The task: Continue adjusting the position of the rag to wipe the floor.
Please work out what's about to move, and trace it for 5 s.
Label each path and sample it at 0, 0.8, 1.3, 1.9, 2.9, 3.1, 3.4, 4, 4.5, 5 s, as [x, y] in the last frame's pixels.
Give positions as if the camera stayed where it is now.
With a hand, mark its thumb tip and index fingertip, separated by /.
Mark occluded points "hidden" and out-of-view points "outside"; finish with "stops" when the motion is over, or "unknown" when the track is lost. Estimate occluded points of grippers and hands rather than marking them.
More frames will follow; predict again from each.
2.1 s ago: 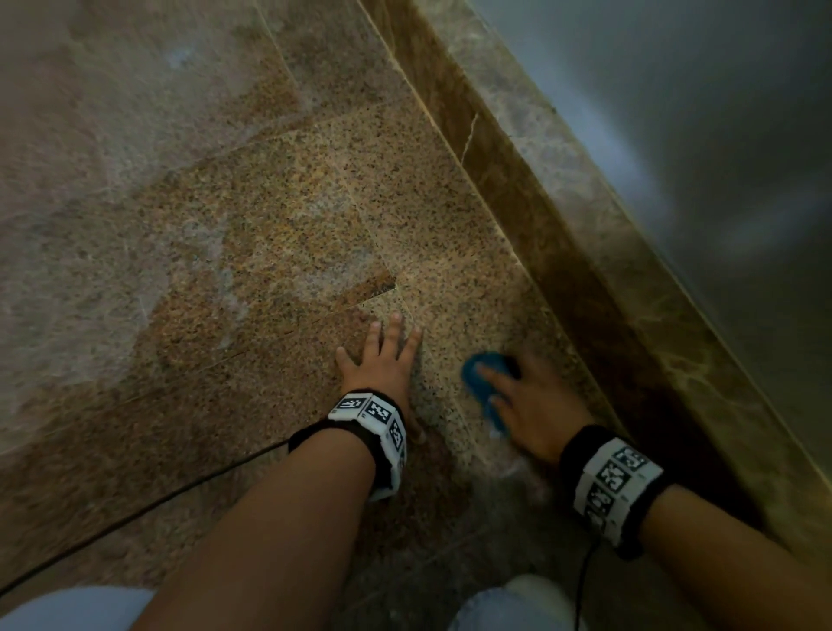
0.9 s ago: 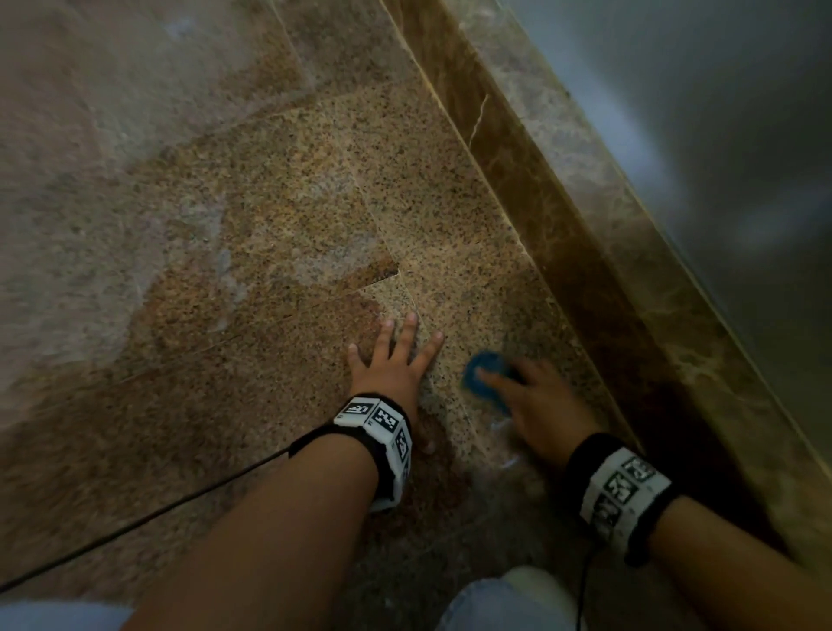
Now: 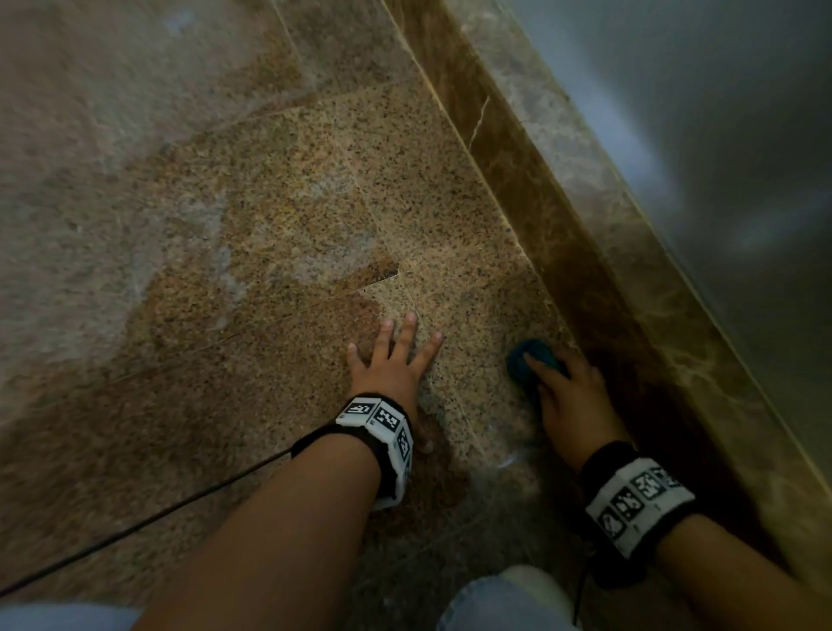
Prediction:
blue rag: [532, 364] [526, 371] [458, 441] [499, 424] [529, 445] [560, 415] [530, 412] [478, 346] [477, 302] [428, 385]
left hand: [421, 443]/[436, 333] [419, 442]/[436, 332] [423, 445]/[436, 333] [426, 448]/[437, 331] [427, 449]/[438, 332] [428, 448]/[438, 332] [427, 449]/[438, 332] [395, 442]/[369, 323] stops
right hand: [545, 394]/[532, 362] [540, 406]/[524, 366] [467, 467]/[454, 453] [511, 450]/[495, 425] [544, 484]/[530, 443] [559, 458]/[563, 420] [538, 435]/[523, 403] [480, 358]/[471, 345] [482, 310]/[465, 288] [451, 410]/[420, 387]

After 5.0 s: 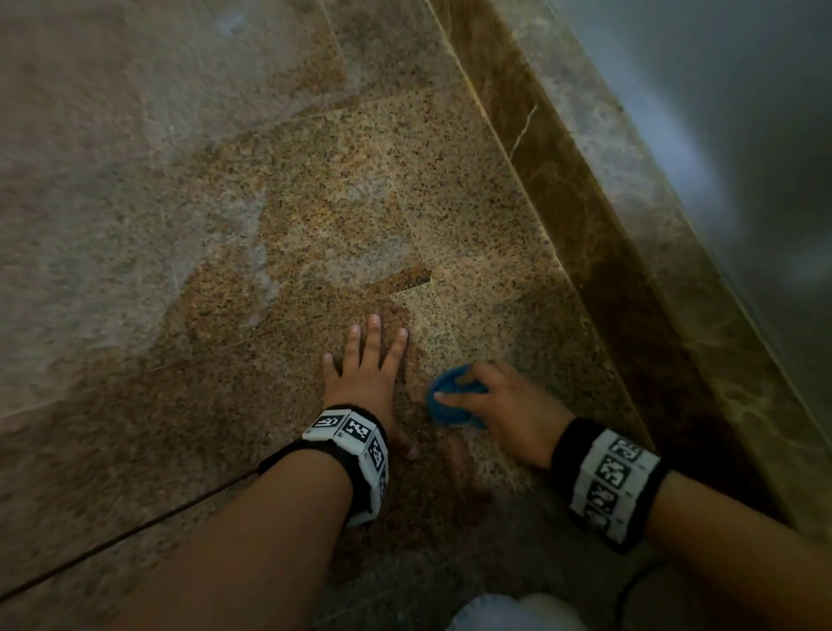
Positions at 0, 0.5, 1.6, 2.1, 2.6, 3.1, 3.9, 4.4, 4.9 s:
blue rag: [455, 396] [537, 403] [340, 285] [346, 296] [446, 319] [494, 333] [351, 272] [281, 220] [230, 213]
left hand: [415, 452]/[399, 329] [416, 442]/[400, 327] [368, 412]/[320, 309] [368, 412]/[320, 312] [370, 411]/[321, 308] [356, 412]/[324, 309] [229, 370]/[169, 292] stops
right hand: [477, 423]/[446, 397] [545, 430]/[530, 390] [361, 299]/[324, 281] [368, 315]/[325, 291] [462, 342]/[433, 320] [509, 362]/[488, 331] [359, 274]/[348, 244] [293, 224]/[280, 204] [264, 232]/[215, 220]

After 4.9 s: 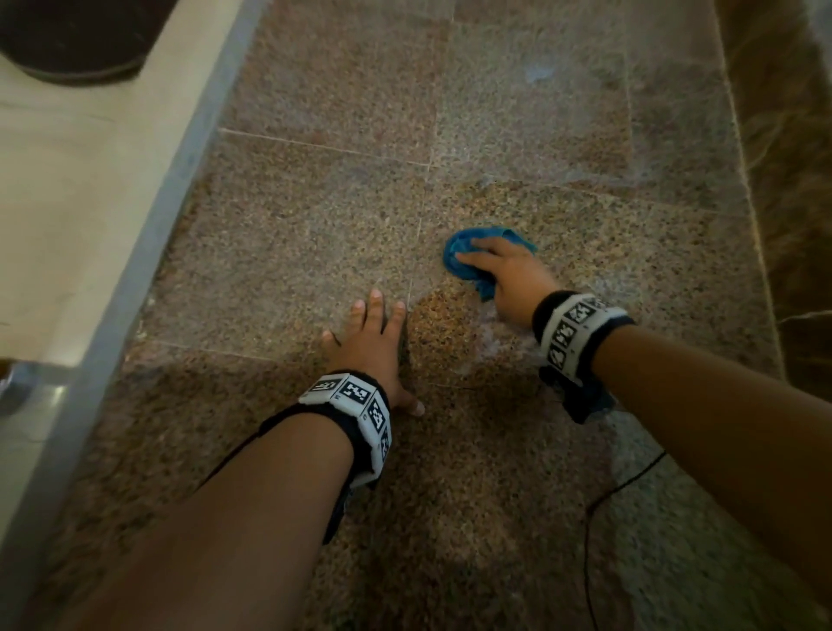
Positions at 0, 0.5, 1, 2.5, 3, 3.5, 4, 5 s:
blue rag: [478, 255] [462, 318] [436, 349] [506, 362] [463, 394] [488, 420] [558, 279] [637, 407]
right hand: [501, 287]/[460, 254] [481, 325]/[448, 284] [454, 350]/[434, 329] [509, 362]/[479, 330] [488, 415]/[463, 384] [510, 433]/[494, 418] [581, 279]/[574, 267] [655, 423]/[649, 396]

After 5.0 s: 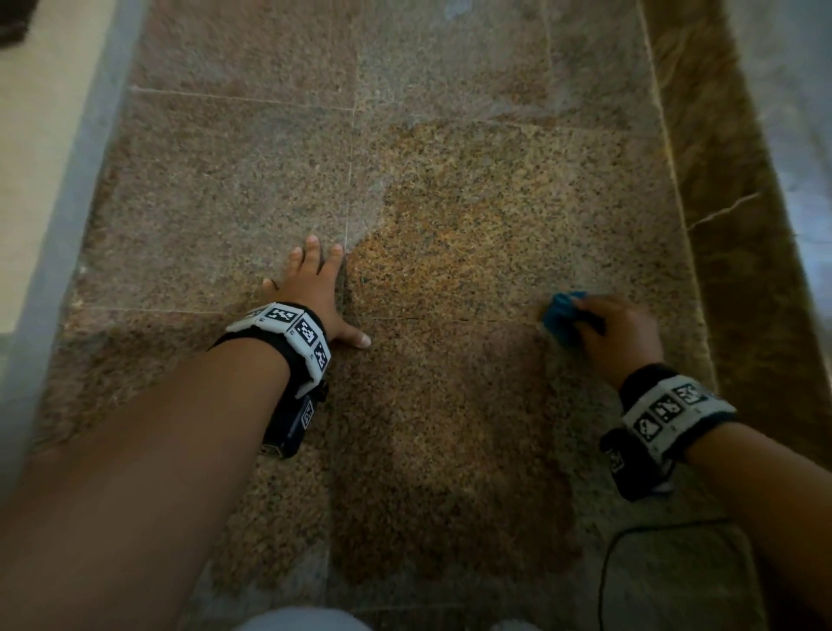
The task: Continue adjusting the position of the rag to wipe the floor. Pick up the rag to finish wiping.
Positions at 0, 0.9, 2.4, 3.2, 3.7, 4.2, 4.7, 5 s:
blue rag: [567, 317] [561, 231] hidden hidden hidden hidden hidden hidden
left hand: [368, 343]/[335, 245] [455, 238]/[444, 163] unknown
right hand: [582, 328]/[576, 306] [578, 229]/[566, 207] unknown

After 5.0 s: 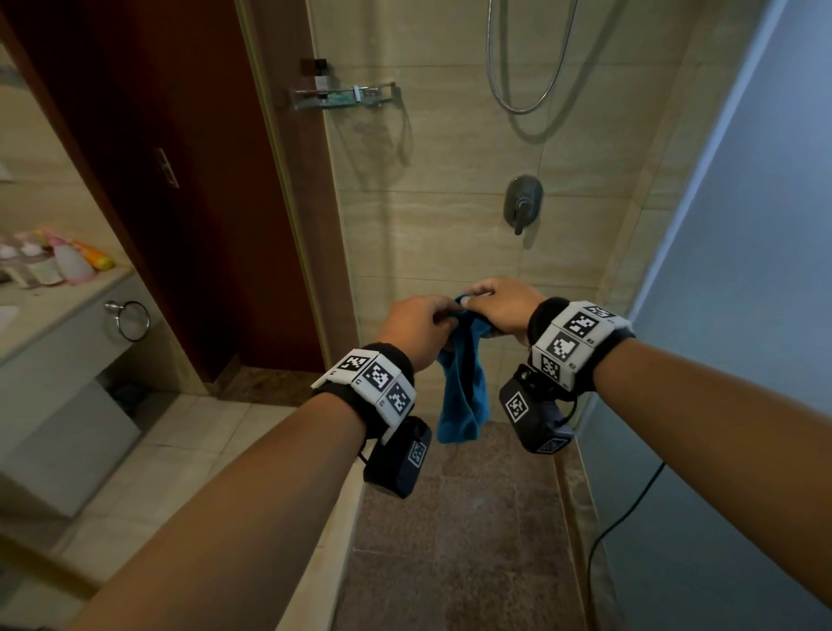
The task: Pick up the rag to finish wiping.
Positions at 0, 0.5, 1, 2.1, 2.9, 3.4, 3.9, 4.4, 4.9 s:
blue rag: [464, 371] [451, 341] [448, 346] [443, 342] [457, 339] [454, 333] [451, 329] [461, 353] [376, 364]
left hand: [451, 317]/[462, 306] [432, 321]/[421, 280] [421, 298]/[424, 305] [420, 290]/[414, 282] [437, 331]/[424, 297] [419, 324]/[421, 301] [413, 305]/[407, 311] [430, 351]/[429, 328] [350, 368]/[348, 344]
right hand: [463, 299]/[455, 303] [466, 298]/[453, 291] [475, 285]/[468, 287] [477, 333]/[459, 313] [481, 296]/[462, 292] [480, 306]/[464, 296] [471, 293]/[473, 306] [487, 345]/[476, 332] [397, 364]/[383, 330]

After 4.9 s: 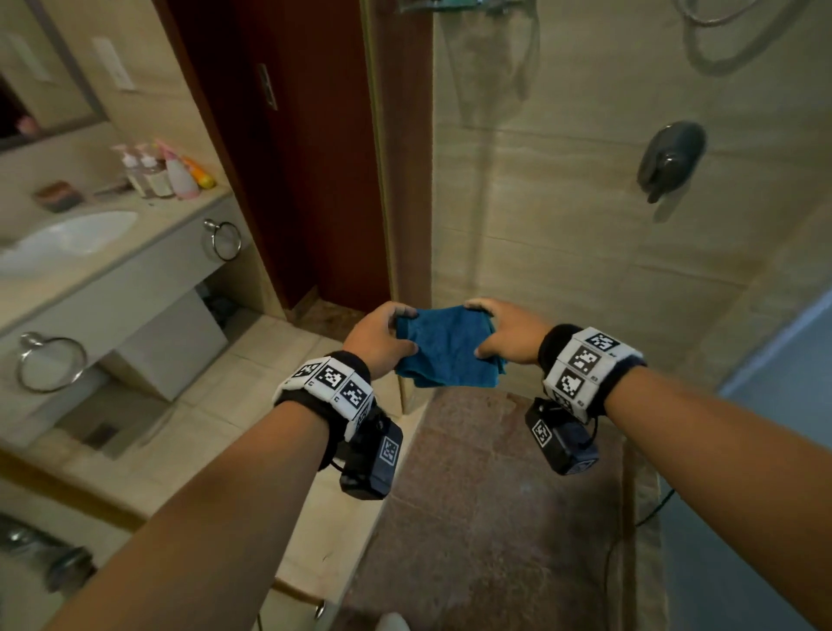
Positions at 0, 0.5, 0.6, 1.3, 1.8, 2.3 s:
blue rag: [449, 346] [368, 294] [364, 285] [319, 292] [334, 355] [350, 413]
left hand: [417, 345]/[419, 315] [338, 296]/[339, 274] [335, 289]/[334, 269] [295, 301]/[290, 286] [316, 365]/[312, 349] [335, 420]/[332, 407]
right hand: [474, 352]/[464, 305] [391, 287]/[379, 264] [387, 279]/[372, 262] [336, 279]/[324, 274] [346, 345]/[338, 342] [359, 404]/[353, 401]

